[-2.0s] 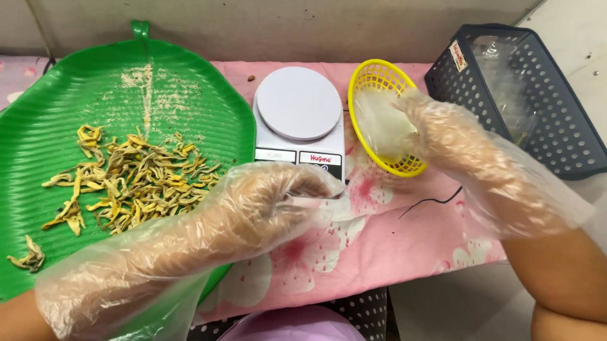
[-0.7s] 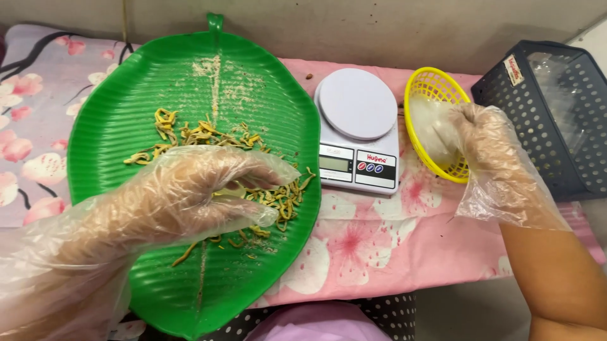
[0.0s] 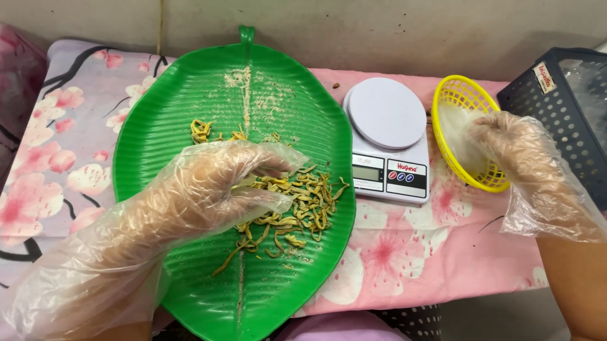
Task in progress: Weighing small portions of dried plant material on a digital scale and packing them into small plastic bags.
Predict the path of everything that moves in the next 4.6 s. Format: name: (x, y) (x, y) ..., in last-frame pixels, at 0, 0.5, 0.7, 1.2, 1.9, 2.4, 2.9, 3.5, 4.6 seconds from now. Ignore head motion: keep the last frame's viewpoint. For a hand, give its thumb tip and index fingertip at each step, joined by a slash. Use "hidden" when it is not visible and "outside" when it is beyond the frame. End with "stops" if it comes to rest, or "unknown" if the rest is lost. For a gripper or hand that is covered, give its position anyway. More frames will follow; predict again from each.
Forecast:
small clear plastic bag: (461, 135) (461, 135) (461, 135) (465, 136) (483, 108) (263, 147) (263, 138) (254, 136) (243, 109)
left hand: (281, 201)/(296, 160) (282, 195)/(292, 158) (285, 193)/(292, 158) (284, 193)/(292, 160) (289, 187)/(295, 157) (274, 180)/(258, 120) (264, 156)/(248, 118) (249, 127)/(245, 110) (234, 132)/(220, 94)
right hand: (478, 133)/(473, 131) (471, 143)/(471, 125) (463, 140)/(468, 130) (482, 142)/(480, 128) (508, 108)/(498, 113) (268, 147)/(282, 153) (294, 97)/(292, 125) (267, 141)/(288, 148) (274, 158)/(270, 144)

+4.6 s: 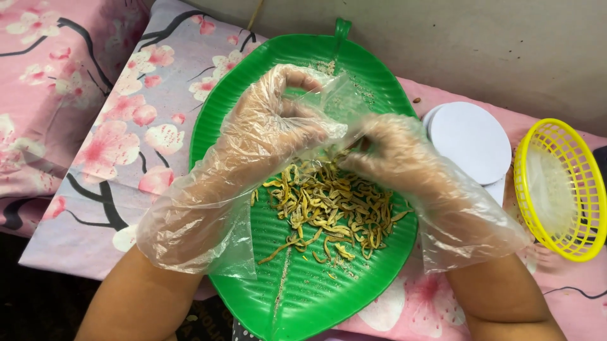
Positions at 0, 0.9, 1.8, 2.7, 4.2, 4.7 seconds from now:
small clear plastic bag: (337, 112) (350, 123) (356, 150) (362, 161) (347, 159) (331, 158)
pinch of dried plant strips: (340, 152) (392, 143) (410, 128) (394, 111) (391, 129) (359, 136)
left hand: (326, 134)/(319, 92) (333, 144)/(328, 105) (338, 176)/(344, 127) (341, 188)/(352, 136) (340, 167)/(357, 133) (336, 123)/(344, 129)
right hand: (341, 164)/(341, 148) (397, 143)/(400, 147) (428, 130)/(422, 131) (400, 122)/(397, 137) (384, 146)/(398, 126) (367, 136)/(381, 130)

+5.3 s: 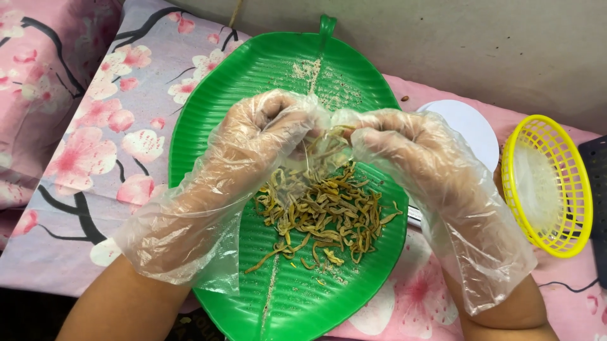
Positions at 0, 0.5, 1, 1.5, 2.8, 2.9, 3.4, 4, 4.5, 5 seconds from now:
small clear plastic bag: (313, 161) (320, 157) (325, 152) (318, 153) (341, 132) (340, 134) (344, 112) (342, 127) (345, 128) (344, 132)
pinch of dried plant strips: (330, 142) (330, 153) (329, 157) (312, 169) (325, 163) (320, 164) (338, 139) (325, 141) (327, 141) (328, 146)
left hand: (307, 117)/(309, 132) (313, 123)/(313, 139) (316, 129)/(319, 138) (315, 120)/(325, 137) (314, 139)/(304, 108) (317, 139)/(303, 109) (330, 164)/(326, 152) (323, 161)/(322, 153) (330, 167)/(326, 150) (318, 172)/(324, 132)
right hand: (354, 140)/(343, 136) (359, 131)/(348, 134) (351, 140)/(361, 134) (332, 178)/(310, 160) (347, 175)/(343, 156) (349, 168)/(347, 166) (351, 143)/(362, 132) (349, 150)/(336, 138) (349, 159)/(345, 152) (355, 158)/(353, 162)

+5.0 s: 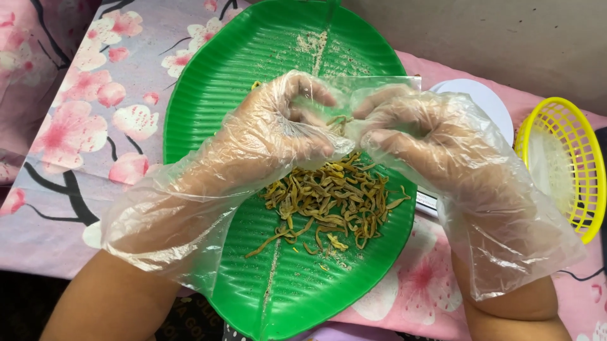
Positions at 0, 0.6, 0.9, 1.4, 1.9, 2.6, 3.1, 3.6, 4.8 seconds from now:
small clear plastic bag: (356, 109) (351, 108) (334, 75) (332, 66) (358, 99) (359, 108) (342, 86) (371, 99) (350, 133)
pinch of dried plant strips: (337, 125) (321, 107) (313, 97) (301, 82) (328, 107) (332, 120) (316, 107) (360, 130) (348, 157)
yellowish dried plant strip: hidden hidden hidden (366, 136) (413, 90) (379, 108) (335, 97) (357, 107) (331, 138)
left hand: (326, 153)/(333, 110) (334, 140)/(329, 108) (320, 113)/(299, 86) (315, 111)/(302, 73) (337, 141)/(329, 100) (343, 154)/(341, 114) (339, 134)/(322, 100) (348, 154)/(339, 143) (352, 169)/(351, 151)
right hand: (368, 137)/(364, 142) (366, 131)/(343, 121) (411, 77)/(396, 86) (375, 135)/(372, 131) (412, 104)/(430, 95) (396, 106)/(411, 100) (384, 132)/(383, 97) (406, 112)/(389, 113) (378, 145)/(346, 137)

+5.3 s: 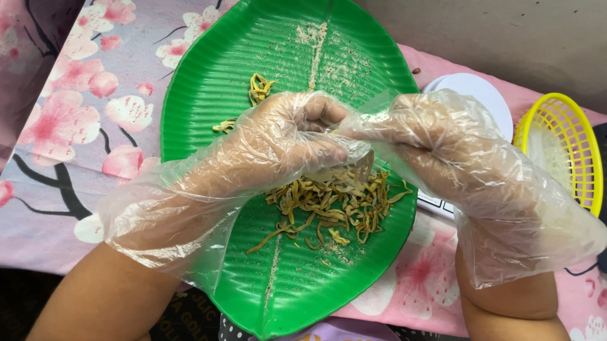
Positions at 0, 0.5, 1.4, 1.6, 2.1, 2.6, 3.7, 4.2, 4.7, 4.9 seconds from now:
small clear plastic bag: (353, 140) (359, 116) (350, 52) (354, 52) (343, 55) (351, 52) (346, 46) (372, 105) (374, 114) (376, 110)
pinch of dried plant strips: (358, 167) (362, 157) (337, 96) (342, 101) (331, 100) (336, 97) (334, 93) (347, 142) stops
yellowish dried plant strip: (333, 128) (334, 122) (305, 69) (311, 73) (304, 77) (306, 73) (302, 68) (327, 110) stops
left hand: (347, 157)/(356, 132) (343, 151)/(351, 119) (332, 98)/(325, 86) (331, 99)/(314, 89) (328, 96)/(304, 95) (326, 95)/(307, 92) (322, 94)/(307, 85) (326, 148)/(329, 114) (329, 151)/(335, 120) (331, 145)/(332, 115)
right hand: (382, 140)/(348, 132) (389, 111)/(389, 113) (423, 80)/(429, 74) (366, 136)/(362, 126) (375, 143)/(369, 133) (375, 140)/(371, 134) (344, 136)/(339, 138) (434, 87)/(455, 79) (411, 97)/(426, 90) (424, 83)/(418, 90)

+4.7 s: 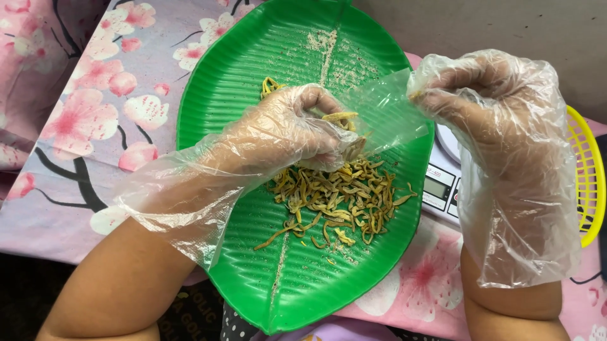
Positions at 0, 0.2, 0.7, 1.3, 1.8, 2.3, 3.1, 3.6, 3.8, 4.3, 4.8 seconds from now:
small clear plastic bag: (379, 116) (381, 112) (386, 106) (369, 85) (376, 71) (372, 68) (377, 88) (357, 80) (358, 91) (353, 85) (361, 97)
pinch of dried plant strips: (354, 149) (355, 144) (380, 144) (363, 128) (357, 119) (357, 115) (362, 130) (370, 125) (364, 130) (355, 128) (365, 137)
yellowish dried plant strip: (340, 117) (339, 113) (355, 120) (342, 103) (336, 91) (337, 87) (344, 103) (337, 103) hidden hidden hidden
curved brown dried plant strip: (404, 199) (404, 199) (404, 199) (404, 199) (399, 201) (391, 179) (394, 82) (324, 76) (323, 98) hidden hidden
left hand: (335, 151)/(341, 122) (337, 145)/(339, 117) (339, 179)/(355, 146) (345, 129)/(338, 115) (340, 114)/(332, 107) (338, 116)/(333, 103) (342, 129)/(349, 114) (347, 130)/(354, 103) (351, 125)/(351, 104) (348, 114)/(347, 114) (356, 113)/(368, 133)
right hand: (416, 100)/(430, 94) (428, 87)/(422, 94) (415, 95)/(419, 107) (436, 107)/(449, 86) (412, 200)/(413, 198) (406, 174)/(412, 173) (429, 66)/(436, 77) (365, 34)/(386, 20) (367, 56)/(365, 46) (358, 66)/(369, 36) (387, 78)/(396, 83)

